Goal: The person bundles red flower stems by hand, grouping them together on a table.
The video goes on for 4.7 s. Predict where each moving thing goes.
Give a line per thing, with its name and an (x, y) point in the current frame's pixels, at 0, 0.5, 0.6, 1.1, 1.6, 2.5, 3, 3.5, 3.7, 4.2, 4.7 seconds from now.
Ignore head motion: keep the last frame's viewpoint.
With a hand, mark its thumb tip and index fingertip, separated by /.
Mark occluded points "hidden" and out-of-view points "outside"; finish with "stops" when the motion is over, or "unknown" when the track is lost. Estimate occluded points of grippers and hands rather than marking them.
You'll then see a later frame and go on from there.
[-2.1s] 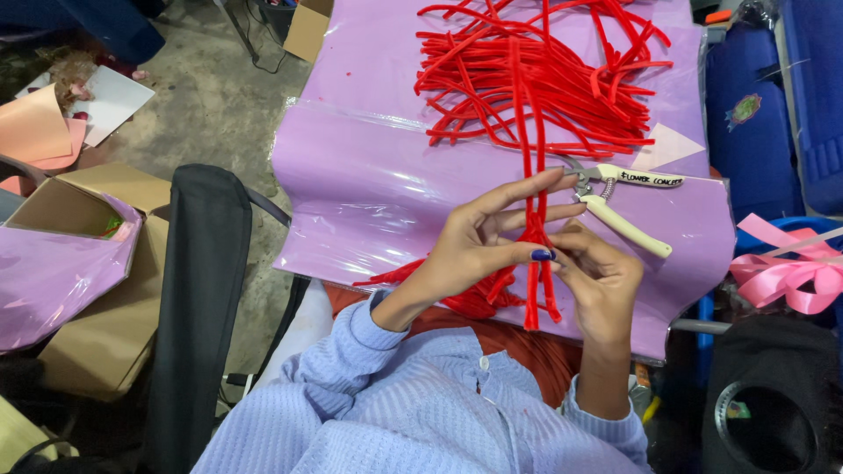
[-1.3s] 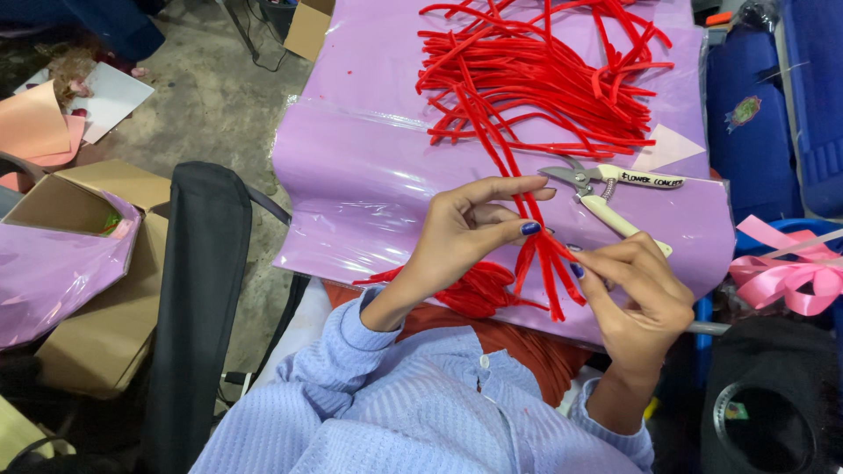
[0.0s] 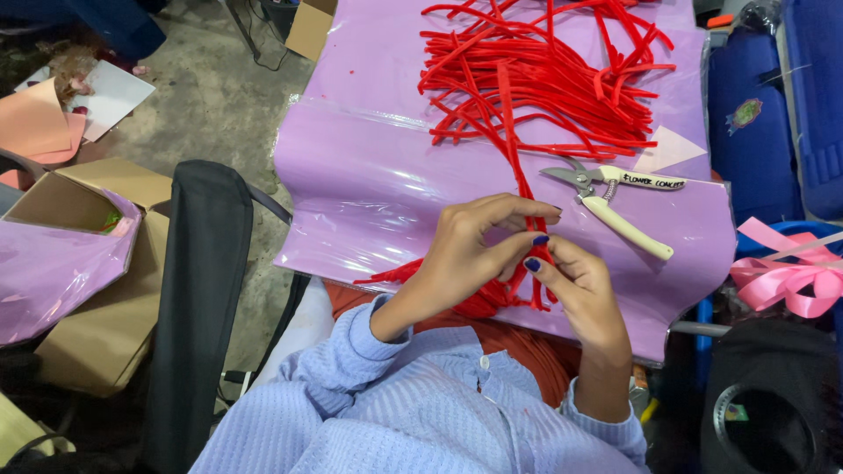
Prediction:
bunch of red pipe-cleaner stems: (536, 237) (530, 242) (527, 243) (521, 235) (534, 223) (527, 226) (525, 226) (526, 225) (530, 233) (551, 227) (562, 229)
left hand: (547, 236)/(556, 209) (526, 225)/(552, 218) (524, 224)/(551, 215) (510, 211)/(539, 198) (530, 226)/(559, 224) (525, 222)/(546, 219) (523, 215)/(542, 212) (523, 216)/(541, 216) (534, 231)/(549, 242) (538, 259)/(546, 194) (542, 238)/(561, 214)
right hand: (522, 256)/(509, 248) (520, 266)/(507, 271) (517, 266)/(504, 278) (513, 255)/(504, 266) (531, 247)/(525, 234) (524, 241)/(531, 254) (524, 243)/(533, 240) (532, 247)/(534, 246) (512, 268)/(517, 255) (537, 233)/(543, 223) (548, 232)/(546, 227)

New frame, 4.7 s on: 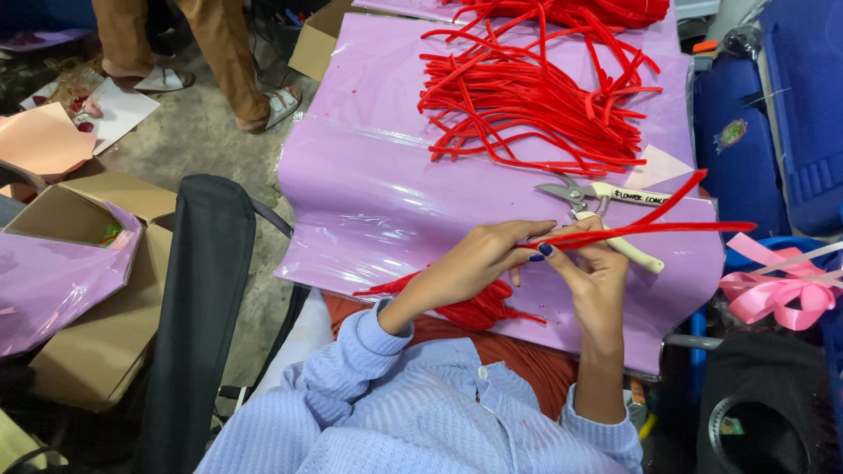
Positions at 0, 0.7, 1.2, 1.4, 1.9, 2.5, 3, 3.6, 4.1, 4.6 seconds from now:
bunch of red pipe-cleaner stems: (556, 242) (560, 249) (553, 258) (539, 264) (496, 280) (543, 272) (552, 305) (549, 267) (549, 269) (539, 283)
left hand: (537, 250)/(555, 228) (540, 258)/(531, 268) (540, 258)/(542, 255) (532, 253)/(529, 251) (504, 259)/(490, 265) (543, 251)/(530, 255) (573, 293)/(574, 309) (545, 273)/(544, 268) (544, 275)/(537, 274) (555, 295)/(546, 286)
right hand: (542, 245)/(541, 240) (548, 248)/(557, 244) (558, 266)/(556, 257) (576, 250)/(549, 266) (497, 280)/(486, 277) (544, 272)/(534, 264) (575, 294)/(579, 274) (560, 267)/(559, 263) (555, 269)/(560, 264) (562, 277)/(553, 274)

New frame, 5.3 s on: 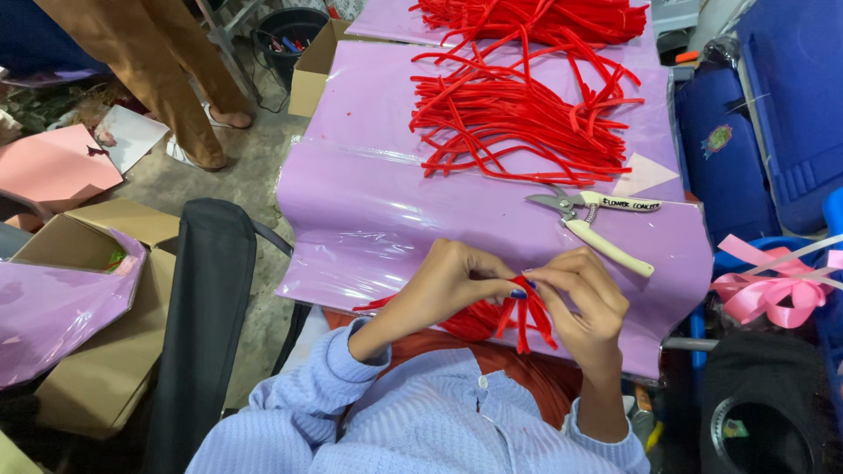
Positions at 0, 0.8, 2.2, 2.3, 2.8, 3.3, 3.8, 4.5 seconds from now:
bunch of red pipe-cleaner stems: (522, 292) (504, 273) (508, 259) (509, 259) (506, 250) (508, 254) (503, 253) (495, 256)
left hand: (521, 292)/(522, 287) (503, 255)/(509, 250) (495, 247)/(500, 241) (497, 245)/(500, 242) stops
right hand: (531, 272)/(526, 273) (534, 274)/(521, 269) (480, 289)/(489, 286) (478, 288)/(487, 281) (508, 268)/(510, 264) (497, 276)/(508, 264) (496, 286)/(505, 274) (507, 266)/(503, 256)

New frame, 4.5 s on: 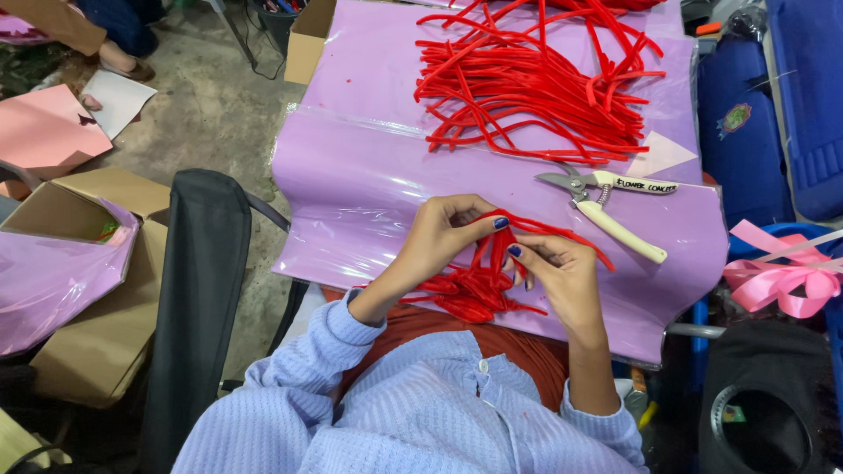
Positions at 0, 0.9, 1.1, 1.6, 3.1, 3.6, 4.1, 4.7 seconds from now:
left hand: (508, 222)/(509, 220) (498, 213)/(501, 208) (501, 217)/(506, 212) (510, 225)/(510, 214) (501, 226)/(501, 220) (502, 234)/(503, 222) (500, 249)/(502, 230) (501, 235)/(502, 230)
right hand: (513, 248)/(510, 237) (518, 248)/(522, 227) (510, 244)/(520, 236) (508, 255)/(506, 262) (494, 249)/(485, 275) (478, 250)/(479, 269) (476, 249)/(469, 267) (482, 252)/(476, 272)

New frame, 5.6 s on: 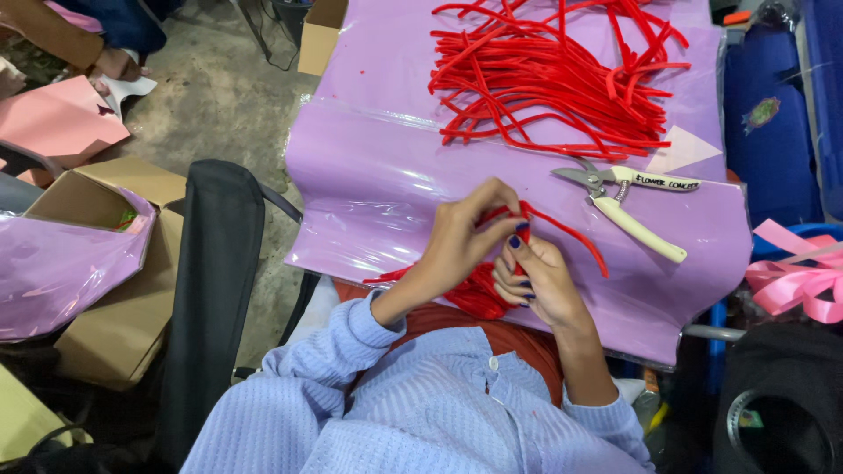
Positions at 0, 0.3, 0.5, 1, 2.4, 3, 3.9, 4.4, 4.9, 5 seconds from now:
bunch of red pipe-cleaner stems: (522, 233) (523, 239) (521, 240) (513, 259) (517, 264) (530, 251) (536, 263) (533, 262) (537, 270) (537, 268)
left hand: (523, 224)/(517, 207) (528, 235)/(543, 220) (530, 228)/(541, 215) (529, 249)/(540, 240) (525, 253)/(536, 244) (512, 239)/(552, 234) (534, 290)/(574, 285) (536, 262)/(555, 283) (521, 274)/(531, 300) (521, 276)/(530, 301)
right hand: (512, 238)/(508, 270) (512, 244)/(511, 274) (509, 247)/(503, 272) (592, 227)/(543, 228) (524, 263)/(513, 259) (516, 254)/(508, 265) (516, 276)/(506, 273) (599, 244)/(573, 233) (542, 263)/(544, 252) (545, 258)/(545, 251)

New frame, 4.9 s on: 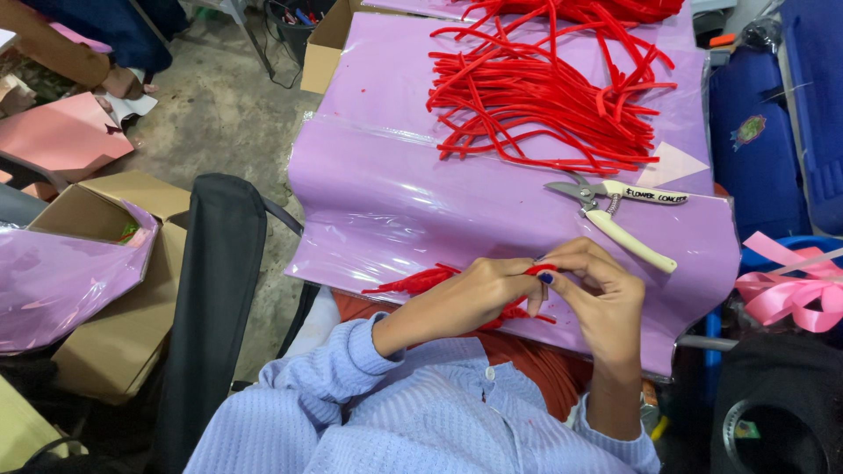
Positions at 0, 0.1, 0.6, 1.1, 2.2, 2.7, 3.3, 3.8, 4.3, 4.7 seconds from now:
bunch of red pipe-cleaner stems: (535, 279) (534, 278) (537, 289) (549, 312) (549, 324) (544, 288) (562, 299) (531, 252) (527, 263) (517, 261)
left hand: (519, 283)/(529, 308) (519, 285)/(527, 309) (530, 296)/(543, 321) (548, 321)/(567, 347) (546, 323)/(566, 354) (539, 300)/(556, 310) (548, 318)/(575, 323) (526, 257)/(567, 253) (526, 269)/(563, 257) (519, 262)/(557, 251)
right hand: (539, 272)/(541, 262) (542, 267)/(542, 261) (548, 273)/(551, 271) (577, 299)/(549, 281) (574, 300)/(558, 307) (558, 274)/(552, 269) (578, 270)/(572, 283) (545, 264)/(542, 252) (521, 283)/(513, 293) (497, 277)/(490, 290)

